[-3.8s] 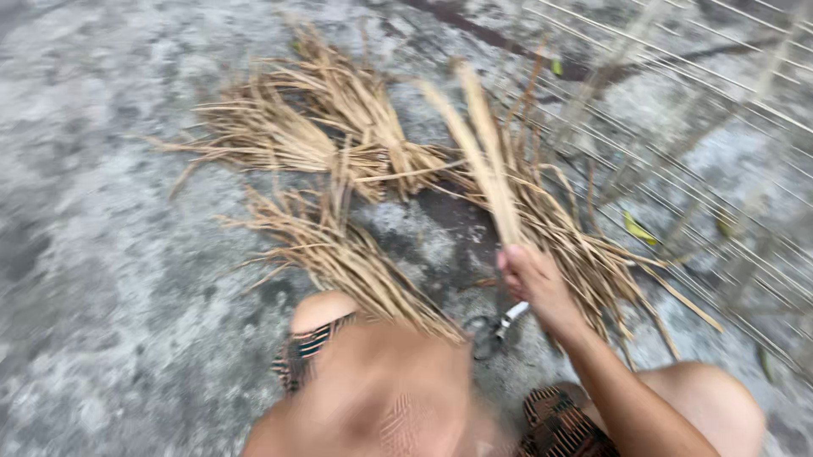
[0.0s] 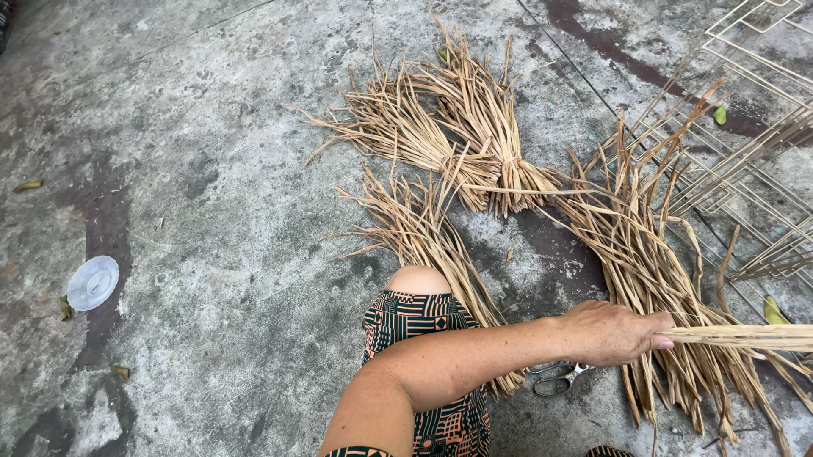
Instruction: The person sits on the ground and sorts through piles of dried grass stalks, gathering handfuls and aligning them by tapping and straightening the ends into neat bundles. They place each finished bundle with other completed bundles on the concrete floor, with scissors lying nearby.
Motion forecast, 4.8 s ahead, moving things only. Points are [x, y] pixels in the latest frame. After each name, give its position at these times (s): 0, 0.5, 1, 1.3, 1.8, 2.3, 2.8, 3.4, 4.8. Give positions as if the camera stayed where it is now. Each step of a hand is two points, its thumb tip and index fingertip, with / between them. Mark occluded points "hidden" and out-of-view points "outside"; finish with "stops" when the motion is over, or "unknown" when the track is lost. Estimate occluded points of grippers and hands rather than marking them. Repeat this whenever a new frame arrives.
bundle of pale dried stalks: [750, 336] [747, 335] [736, 194] [510, 159] [501, 119] [530, 112] [536, 119] [515, 123] [652, 208]
handful of tan dried stalks: hidden hidden hidden hidden hidden hidden hidden [646, 269] [729, 211]
left hand: [667, 346]/[658, 341] [664, 342]/[649, 340] [641, 265]/[645, 259] [515, 177]/[524, 170] [513, 164]/[521, 169] [534, 159]/[539, 165] [542, 163]/[549, 167] [525, 167]/[532, 171] [675, 353]/[670, 334]

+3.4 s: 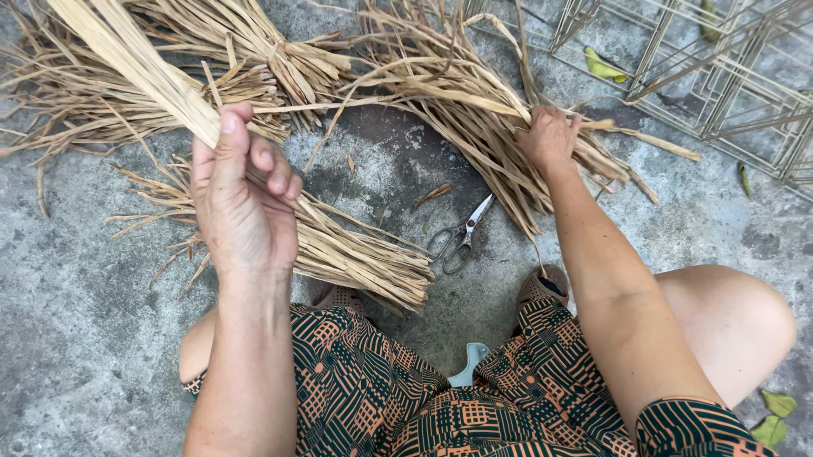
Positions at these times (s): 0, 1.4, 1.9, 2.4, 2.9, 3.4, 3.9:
bundle of pale dried stalks: [140, 63] [417, 73] [359, 57] [303, 87] [314, 76] [399, 81] [268, 94]
handful of tan dried stalks: [476, 95] [495, 27] [417, 53] [344, 110] [440, 82] [560, 42] [396, 85]
left hand: [223, 120]/[243, 114] [523, 218]/[513, 193] [469, 180]/[465, 161] [417, 152]/[410, 118] [417, 146]/[408, 118] [443, 190]/[455, 200] [359, 136]/[383, 124]
right hand: [514, 128]/[530, 111] [463, 130]/[470, 89] [500, 97]/[490, 96] [441, 217]/[417, 130] [444, 168]/[429, 145] [518, 94]/[515, 71] [418, 199]/[406, 162]

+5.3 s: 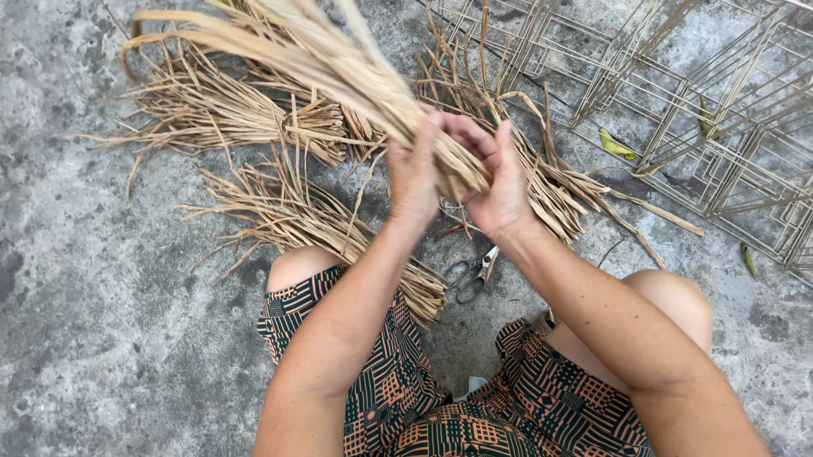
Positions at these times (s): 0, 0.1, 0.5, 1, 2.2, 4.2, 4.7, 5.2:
bundle of pale dried stalks: [356, 76] [386, 80] [519, 105] [561, 199] [571, 126] [591, 179] [476, 162] [394, 132]
left hand: [433, 114]/[431, 106] [443, 120]/[443, 111] [497, 195]/[500, 230] [477, 305]/[457, 330] [466, 229]/[457, 192] [474, 308]/[448, 292] [371, 304]/[385, 301] [435, 219]/[449, 232]
right hand: [511, 127]/[460, 126] [501, 130]/[453, 132] [494, 117]/[481, 116] [677, 52]/[656, 73] [629, 121]/[577, 65] [728, 47]/[727, 82] [752, 58]/[715, 67] [416, 225]/[411, 227]

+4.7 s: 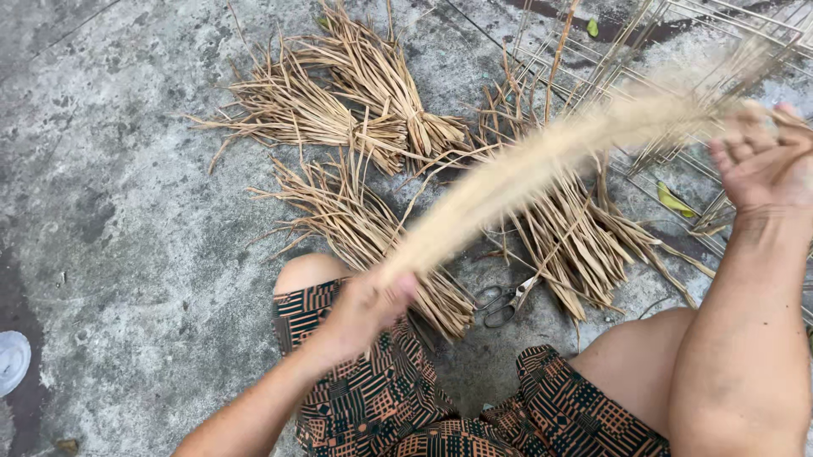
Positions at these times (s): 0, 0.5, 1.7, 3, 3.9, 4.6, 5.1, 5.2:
bundle of pale dried stalks: [527, 165] [454, 140] [346, 214] [360, 212] hidden hidden hidden hidden
long curved dried stalk: [428, 178] [428, 178] [428, 178] [428, 178] [447, 133] [551, 111] [567, 82] [574, 83]
left hand: [410, 276]/[420, 281] [478, 225]/[489, 241] [299, 153]/[311, 171] [417, 248]/[360, 251] [417, 239]/[359, 242] [424, 210]/[414, 187] [366, 334]/[371, 335] [370, 340]/[375, 343]
right hand: outside/[783, 123] [459, 225]/[454, 230] [411, 275]/[423, 265] [429, 269]/[439, 263] [422, 144]/[420, 134] [576, 151]/[575, 145] [595, 133]/[594, 127] [599, 134]/[598, 129]

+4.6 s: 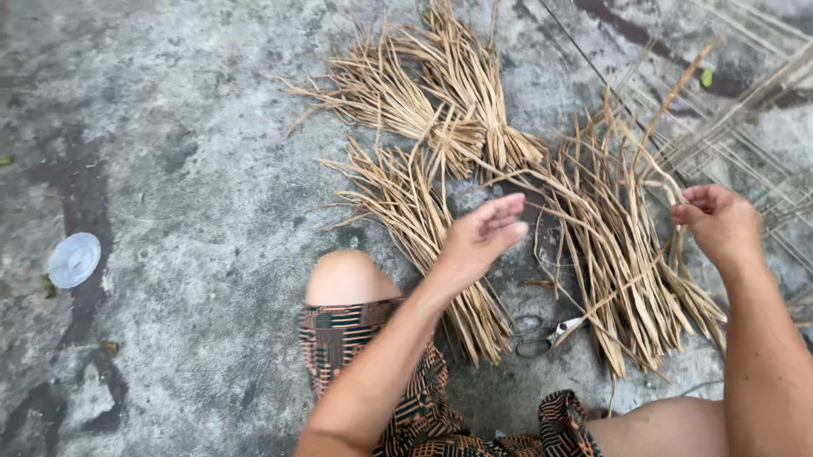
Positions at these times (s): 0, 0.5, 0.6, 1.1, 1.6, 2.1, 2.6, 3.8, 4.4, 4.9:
long curved dried stalk: [650, 159] [680, 133] [687, 137] [690, 133] [683, 134] [683, 137] [675, 137] [500, 195] [510, 180] [535, 176]
left hand: [507, 232]/[500, 205] [404, 333]/[407, 335] [406, 340]/[409, 344] [407, 343]/[409, 349] [411, 336]/[412, 345] [415, 332]/[414, 344] [422, 290]/[420, 305] [411, 83]/[430, 79] [351, 88]/[366, 87] [361, 89]/[375, 91]
right hand: [676, 209]/[676, 203] [707, 197]/[708, 190] [711, 199]/[712, 193] [710, 194]/[712, 188] [709, 196]/[708, 191] [710, 201]/[709, 194] [703, 201]/[702, 196] [556, 262]/[542, 268] [624, 241]/[609, 246] [658, 229]/[639, 233]

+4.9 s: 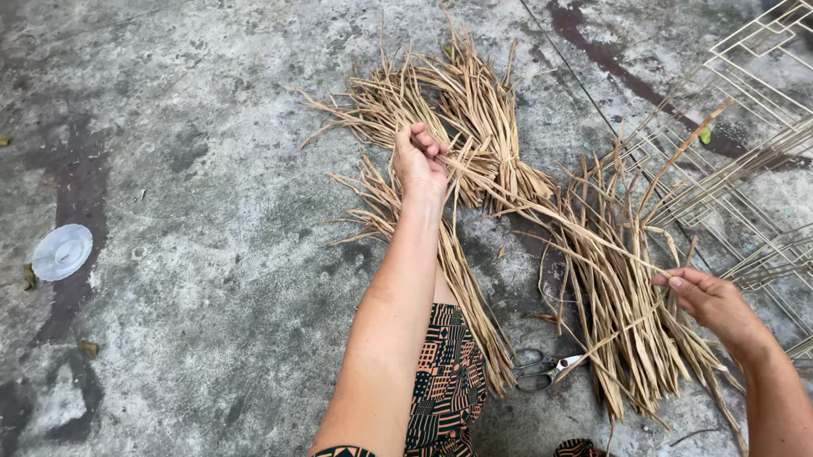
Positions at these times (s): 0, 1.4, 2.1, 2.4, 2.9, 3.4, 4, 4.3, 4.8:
long curved dried stalk: [553, 216] [516, 192] [560, 219] [565, 292] [526, 216] [493, 195] [521, 204] [634, 257] [625, 297]
short thin dried stalk: [616, 334] [616, 334] [633, 327] [595, 291] [565, 196] [520, 163] hidden hidden hidden
thin brownish dried stalk: hidden [573, 279] [573, 279] [573, 279] [573, 279] [580, 273] [661, 266] [685, 267] [741, 295]
left hand: [405, 118]/[418, 122] [524, 157]/[531, 163] [570, 228]/[577, 235] [549, 295]/[550, 292] [525, 224]/[535, 225] [502, 182]/[510, 181] [544, 193]/[547, 192] [624, 288]/[634, 273] [597, 314]/[596, 315]
right hand: [676, 281]/[656, 283] [688, 350]/[688, 348] [599, 318]/[601, 320] [563, 296]/[560, 294] [568, 319]/[564, 316] [554, 313]/[553, 316] [685, 265]/[677, 257] [762, 281]/[740, 273] unknown

